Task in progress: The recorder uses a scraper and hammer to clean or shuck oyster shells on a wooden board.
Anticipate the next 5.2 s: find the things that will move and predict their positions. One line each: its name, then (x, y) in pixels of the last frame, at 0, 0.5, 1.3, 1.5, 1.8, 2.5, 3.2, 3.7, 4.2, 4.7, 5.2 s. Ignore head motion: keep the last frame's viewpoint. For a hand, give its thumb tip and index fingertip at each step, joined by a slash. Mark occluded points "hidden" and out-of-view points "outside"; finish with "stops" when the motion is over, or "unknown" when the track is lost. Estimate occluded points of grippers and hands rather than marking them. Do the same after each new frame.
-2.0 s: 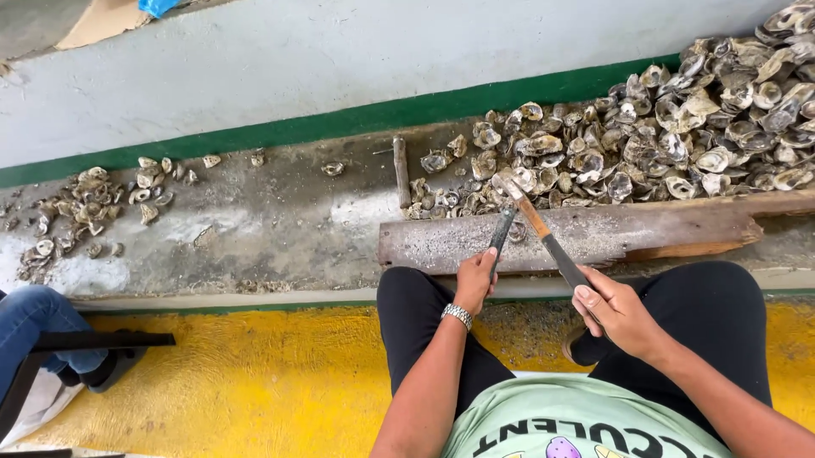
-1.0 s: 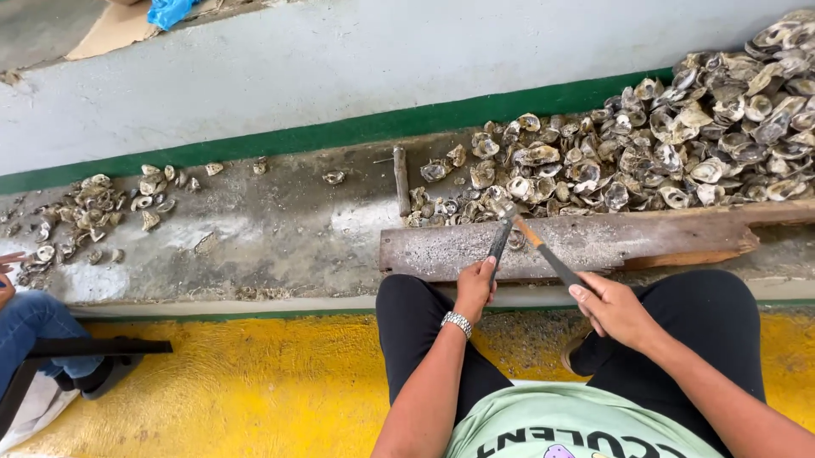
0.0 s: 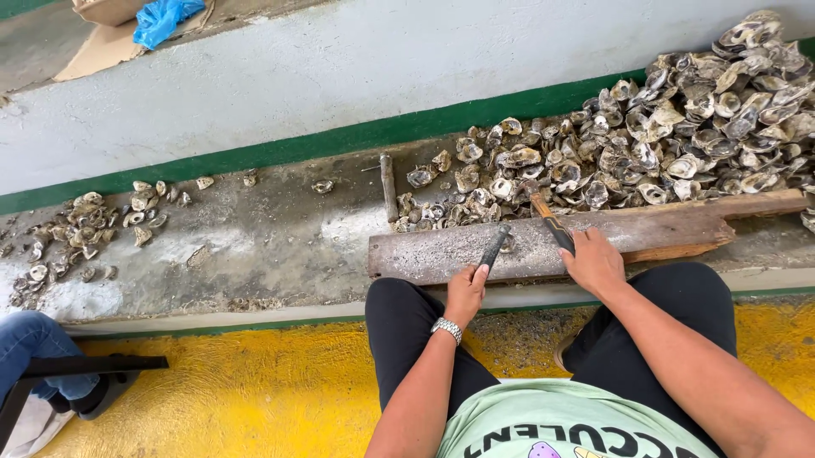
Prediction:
dark gray rod-shaped scraper tool: (490, 253) (516, 259) (523, 266) (525, 265) (524, 264) (522, 259) (517, 258) (476, 250) (464, 254) (466, 249) (464, 245)
small gray oyster shell: (507, 243) (540, 238) (546, 236) (547, 235) (549, 235) (550, 231) (557, 229) (547, 248) (345, 187) (179, 193) (179, 193)
left hand: (485, 267)/(485, 284) (506, 276)/(506, 288) (517, 284)/(509, 277) (517, 285)/(509, 276) (517, 284)/(510, 279) (513, 281)/(510, 284) (511, 281)/(514, 278) (475, 265)/(483, 280) (462, 263)/(476, 275) stops
right hand: (561, 252)/(576, 243) (542, 246)/(549, 237) (552, 251)/(551, 248) (551, 256)/(557, 247) (553, 251)/(553, 241) (553, 243)/(556, 244) (555, 236)/(562, 242) (546, 247)/(550, 234) (382, 200)/(387, 173) (510, 276)/(505, 274) (541, 263)/(536, 261)

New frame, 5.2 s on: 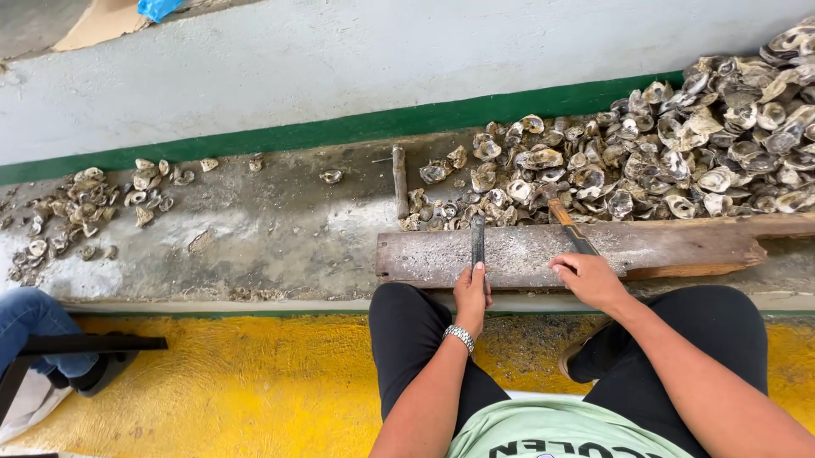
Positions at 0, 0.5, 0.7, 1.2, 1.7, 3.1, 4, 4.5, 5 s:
hammer with orange and black handle: (579, 240) (579, 240) (579, 240) (579, 240) (579, 240) (569, 281) (567, 290) (559, 293) (558, 292)
dark gray rod-shaped scraper tool: (478, 246) (482, 246) (480, 244) (482, 242) (476, 241) (500, 258) stops
whitish oval oyster shell: (681, 207) (681, 207) (677, 203) (670, 193) (579, 204) (522, 253) stops
left hand: (480, 265)/(488, 275) (485, 266)/(488, 277) (483, 265)/(487, 272) (482, 263)/(487, 272) (474, 262)/(485, 270) (495, 271)/(491, 275) stops
right hand: (556, 269)/(551, 265) (608, 216)/(607, 218) (659, 203)/(654, 204) (660, 207)/(672, 204) (583, 212)/(579, 207) (569, 287)/(561, 281) (571, 306)/(561, 283) (567, 305)/(557, 286) (564, 311)/(554, 290)

